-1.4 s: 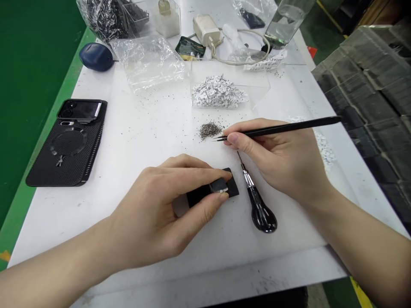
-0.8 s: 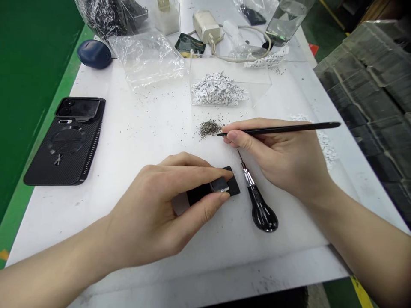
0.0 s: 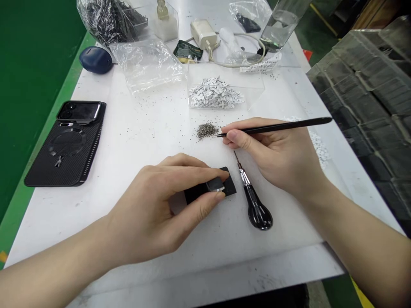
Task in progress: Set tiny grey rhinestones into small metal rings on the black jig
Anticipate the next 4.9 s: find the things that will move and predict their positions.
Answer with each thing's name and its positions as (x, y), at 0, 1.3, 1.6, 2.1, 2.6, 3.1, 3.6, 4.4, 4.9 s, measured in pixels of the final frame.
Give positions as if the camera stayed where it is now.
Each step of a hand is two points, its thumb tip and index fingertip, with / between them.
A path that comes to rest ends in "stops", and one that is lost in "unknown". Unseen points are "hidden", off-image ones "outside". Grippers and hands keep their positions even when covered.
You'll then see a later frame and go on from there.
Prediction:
black tweezers: (275, 127) (319, 160) (314, 161) (311, 153) (308, 153) (315, 155) (320, 157) (268, 130) (319, 137)
right hand: (225, 134)/(220, 135) (239, 186)/(236, 194) (240, 187)/(235, 195) (240, 181)/(236, 188) (239, 182)/(237, 189) (242, 187)/(238, 192) (242, 189)/(238, 194) (223, 139)/(219, 137) (254, 160)/(253, 155)

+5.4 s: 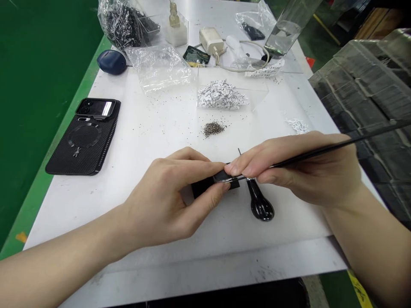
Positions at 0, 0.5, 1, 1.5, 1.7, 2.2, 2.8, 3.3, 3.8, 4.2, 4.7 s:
black tweezers: (318, 151) (316, 148) (316, 149) (273, 128) (276, 128) (275, 131) (303, 120) (318, 158) (314, 157) (312, 161) (338, 133)
left hand: (223, 185)/(232, 186) (222, 185)/(236, 186) (223, 185)/(235, 185) (222, 185)/(242, 176) (222, 185)/(242, 178) (222, 185)/(241, 176) (223, 185)/(238, 175) (222, 185)/(239, 185) (225, 185)/(243, 186) (225, 186)/(243, 186) (223, 184)/(238, 177)
right hand: (245, 181)/(241, 176) (246, 181)/(244, 174) (245, 180)/(241, 180) (227, 138)/(224, 138) (229, 132)/(223, 132) (229, 135)/(224, 133) (246, 129)/(240, 135) (246, 177)/(244, 187) (245, 177)/(243, 180) (244, 176)/(240, 191) (264, 141)/(263, 141)

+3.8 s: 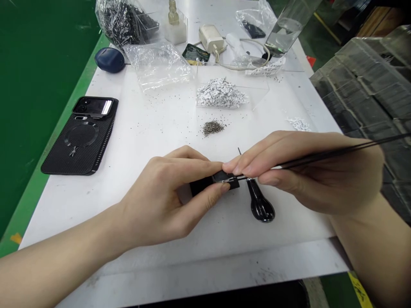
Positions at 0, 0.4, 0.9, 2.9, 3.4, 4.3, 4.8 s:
black tweezers: (318, 157) (315, 160) (345, 131) hidden (264, 169) stops
black bulb-handled awl: (258, 200) (258, 200) (258, 200) (256, 156) (259, 188) (256, 194) (256, 194)
left hand: (224, 185)/(243, 186) (224, 186)/(243, 187) (223, 184)/(238, 177) (226, 186)/(240, 182) (223, 184)/(230, 196) (227, 62)/(227, 45) (225, 145)/(241, 124)
right hand: (246, 177)/(243, 180) (245, 176)/(240, 192) (265, 140)/(264, 140) (257, 165)/(236, 167) (252, 180)/(243, 182) (293, 144)/(282, 144) (292, 120)/(279, 119)

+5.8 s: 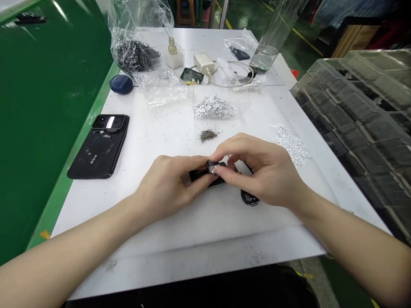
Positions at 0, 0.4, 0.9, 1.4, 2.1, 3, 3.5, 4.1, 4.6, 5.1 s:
black tweezers: (250, 168) (250, 168) (250, 168) (266, 117) (248, 133) (246, 136) (253, 129) (263, 128) (264, 118) (389, 126)
black jig: (205, 175) (205, 178) (213, 178) (213, 177) (217, 179) (218, 181) (212, 174) stops
small silver-white metal piece: (213, 170) (217, 176) (218, 178) (221, 179) (223, 183) (225, 185) (218, 177) (214, 172) (214, 175) (212, 172)
left hand: (211, 173)/(219, 173) (220, 182)/(226, 180) (218, 182)/(229, 177) (218, 182)/(229, 175) (222, 183)/(230, 172) (224, 184)/(232, 173) (216, 178)/(227, 167) (213, 174)/(222, 165) (213, 177)/(223, 167) (217, 177)/(221, 169)
right hand: (218, 169)/(210, 165) (221, 178)/(222, 182) (241, 153)/(231, 141) (225, 121)/(220, 127) (216, 142)/(211, 137) (214, 144)/(209, 137) (218, 137)/(215, 134) (225, 141)/(222, 142) (230, 129)/(228, 132) (300, 150)/(296, 152)

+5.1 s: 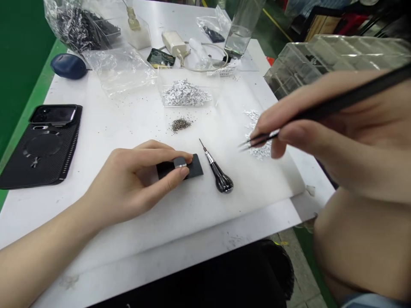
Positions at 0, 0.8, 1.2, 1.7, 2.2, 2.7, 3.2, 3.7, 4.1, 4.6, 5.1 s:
black tweezers: (334, 104) (305, 212) (306, 141) (230, 123) (230, 128) (229, 125) (232, 129) (227, 122) (221, 120) (217, 123) (231, 114)
left hand: (187, 172)/(193, 162) (186, 166)/(194, 162) (186, 173)/(195, 164) (186, 173)/(197, 170) (187, 174)/(198, 172) (186, 174)/(197, 169) (187, 174)/(197, 174) (185, 174)/(197, 168) (183, 173)/(197, 165) (185, 172)/(196, 163) (184, 175)/(200, 166)
right hand: (259, 135)/(257, 138) (258, 219)/(256, 214) (250, 157)/(240, 153) (198, 154)/(192, 157) (197, 157)/(190, 159) (199, 154)/(191, 156) (199, 161)/(189, 160) (198, 145)/(191, 147) (190, 131)/(184, 129) (188, 133)/(180, 133) (204, 145)/(196, 143)

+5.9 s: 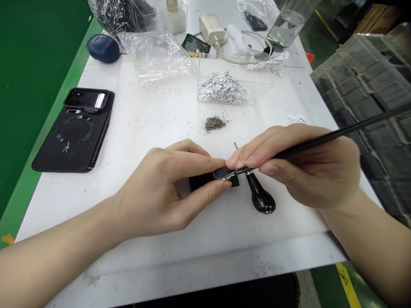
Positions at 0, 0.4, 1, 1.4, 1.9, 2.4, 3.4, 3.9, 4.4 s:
black tweezers: (318, 141) (314, 140) (319, 149) (330, 112) (272, 124) (269, 126) (327, 153) (319, 159) (318, 158)
black jig: (216, 178) (216, 179) (215, 178) (216, 177) (216, 176) (216, 176) (212, 170) stops
small silver-white metal piece: (227, 177) (226, 178) (226, 179) (225, 180) (227, 181) (227, 180) (223, 170) stops
left hand: (226, 183)/(243, 182) (226, 183)/(239, 180) (224, 182)/(239, 180) (224, 183)/(239, 173) (226, 181)/(235, 172) (227, 182)/(237, 172) (223, 174)/(238, 172) (222, 174)/(237, 179) (223, 175)/(235, 180)
right hand: (248, 170)/(247, 169) (251, 168)/(249, 166) (251, 178)/(243, 179) (270, 134)/(264, 135) (227, 133)/(220, 128) (226, 133)/(219, 129) (249, 172)/(244, 178) (246, 175)/(240, 178) (247, 175)/(242, 175)

